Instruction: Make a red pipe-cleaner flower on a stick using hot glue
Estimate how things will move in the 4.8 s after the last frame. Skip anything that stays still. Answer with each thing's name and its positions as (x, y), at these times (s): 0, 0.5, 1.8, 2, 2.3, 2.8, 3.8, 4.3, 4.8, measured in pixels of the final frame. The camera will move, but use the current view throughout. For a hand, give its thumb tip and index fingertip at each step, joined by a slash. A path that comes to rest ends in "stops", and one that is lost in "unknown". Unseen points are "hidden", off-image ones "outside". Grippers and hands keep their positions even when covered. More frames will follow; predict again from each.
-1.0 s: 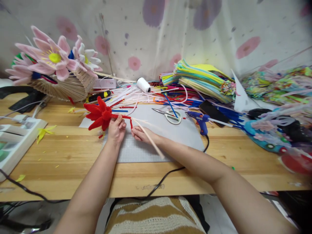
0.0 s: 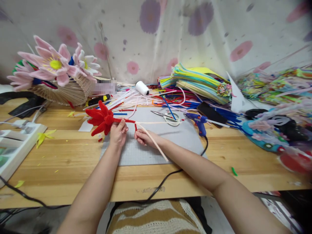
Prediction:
right hand: (135, 132)/(136, 139) (143, 117)/(146, 122) (135, 125)/(134, 131) (138, 122)/(139, 127) (136, 129)/(139, 133) (137, 126)/(137, 131) (142, 121)/(143, 117) (137, 124)/(137, 123) (138, 123)/(138, 123)

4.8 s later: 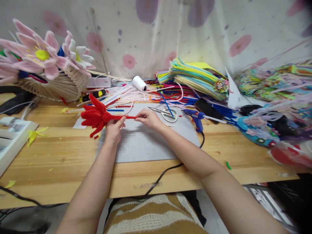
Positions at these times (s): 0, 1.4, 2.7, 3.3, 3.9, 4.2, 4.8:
red pipe-cleaner flower on a stick: (105, 117) (103, 124) (111, 116) (108, 108) (108, 117) (103, 120) (100, 121)
left hand: (126, 117)/(124, 116) (133, 118)/(131, 119) (116, 113)/(119, 114) (113, 108)/(117, 107) (137, 119)/(137, 119) (137, 119)/(135, 118) (131, 120)/(131, 119)
right hand: (135, 120)/(135, 119) (135, 122)/(137, 117) (140, 124)/(143, 124) (139, 116)/(141, 119) (138, 122)/(141, 123) (138, 122)/(139, 120) (162, 120)/(165, 124)

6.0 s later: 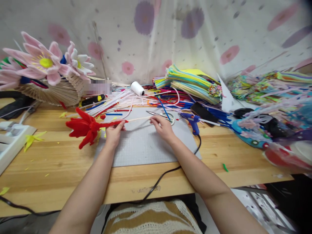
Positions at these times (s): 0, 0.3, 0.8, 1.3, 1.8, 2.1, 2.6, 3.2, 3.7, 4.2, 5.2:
red pipe-cleaner flower on a stick: (96, 127) (95, 129) (99, 127) (101, 126) (104, 123) (104, 122) (103, 130) (103, 136) (102, 134) (101, 130) (99, 127)
blue hot glue gun: (192, 120) (192, 120) (204, 114) (159, 106) (154, 107) (157, 110) (157, 113) (157, 113) (157, 113) (157, 113) (190, 99)
left hand: (125, 121)/(124, 120) (126, 121)/(125, 120) (127, 121)/(126, 121) (128, 122)/(129, 123) (130, 125)/(130, 125) (131, 125)/(129, 123) (133, 124)/(129, 125) (131, 123)/(129, 126) (130, 122)/(129, 128) (129, 122)/(127, 126) (127, 121)/(127, 126)
right hand: (153, 120)/(150, 122) (190, 127)/(195, 133) (199, 117)/(199, 117) (153, 109)/(152, 110) (152, 114)/(153, 111) (156, 116)/(157, 112) (142, 123)/(143, 131) (133, 126)/(134, 126) (132, 126)/(133, 127) (167, 117)/(171, 116) (198, 104)/(179, 103)

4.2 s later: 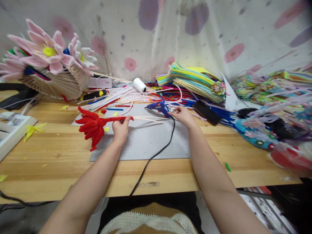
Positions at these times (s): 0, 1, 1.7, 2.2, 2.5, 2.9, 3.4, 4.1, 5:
blue hot glue gun: (159, 107) (192, 92) (153, 118) (151, 120) (151, 119) (150, 120) (150, 120) (151, 119) (160, 106)
right hand: (168, 113)/(173, 112) (200, 98)/(181, 99) (151, 123)/(152, 127) (148, 125)/(149, 127) (148, 125)/(148, 126) (147, 126)/(148, 126) (147, 126)/(148, 125) (148, 125)/(148, 123) (157, 112)/(159, 109)

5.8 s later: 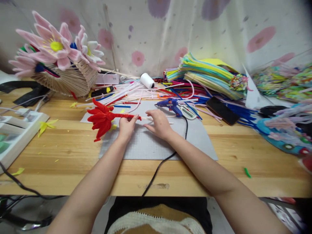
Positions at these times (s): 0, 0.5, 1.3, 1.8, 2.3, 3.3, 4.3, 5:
red pipe-cleaner flower on a stick: (109, 117) (109, 116) (111, 116) (110, 117) (109, 115) (112, 119) (114, 114) (104, 105)
left hand: (139, 115)/(136, 120) (139, 114)/(136, 119) (142, 116)/(140, 119) (141, 115)/(139, 117) (143, 117)/(140, 118) (142, 115)/(141, 119) (140, 126)/(138, 122) (126, 108)/(124, 110)
right hand: (144, 124)/(145, 114) (142, 118)/(145, 110) (145, 116)/(148, 116) (144, 120)/(145, 117) (145, 119)/(145, 120) (145, 120)/(145, 121) (148, 117)/(148, 116) (140, 124)/(141, 124)

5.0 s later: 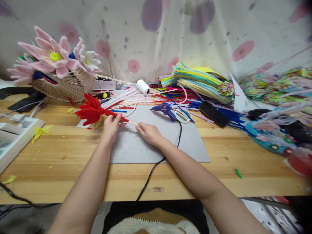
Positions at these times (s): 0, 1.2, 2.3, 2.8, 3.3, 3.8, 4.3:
red pipe-cleaner flower on a stick: (101, 111) (124, 97) (123, 103) stops
red pipe cleaner: hidden hidden hidden (174, 138) (176, 139) (176, 139) (181, 140)
blue pipe cleaner: hidden hidden (192, 88) (164, 108) (166, 106) hidden hidden
left hand: (122, 114)/(120, 115) (133, 118)/(133, 117) (138, 125)/(136, 117) stops
right hand: (136, 129)/(137, 129) (166, 102)/(162, 100) (138, 89)/(133, 90) (144, 126)/(142, 125) (153, 120)/(153, 114) (204, 94)/(204, 91) (159, 132)/(161, 129)

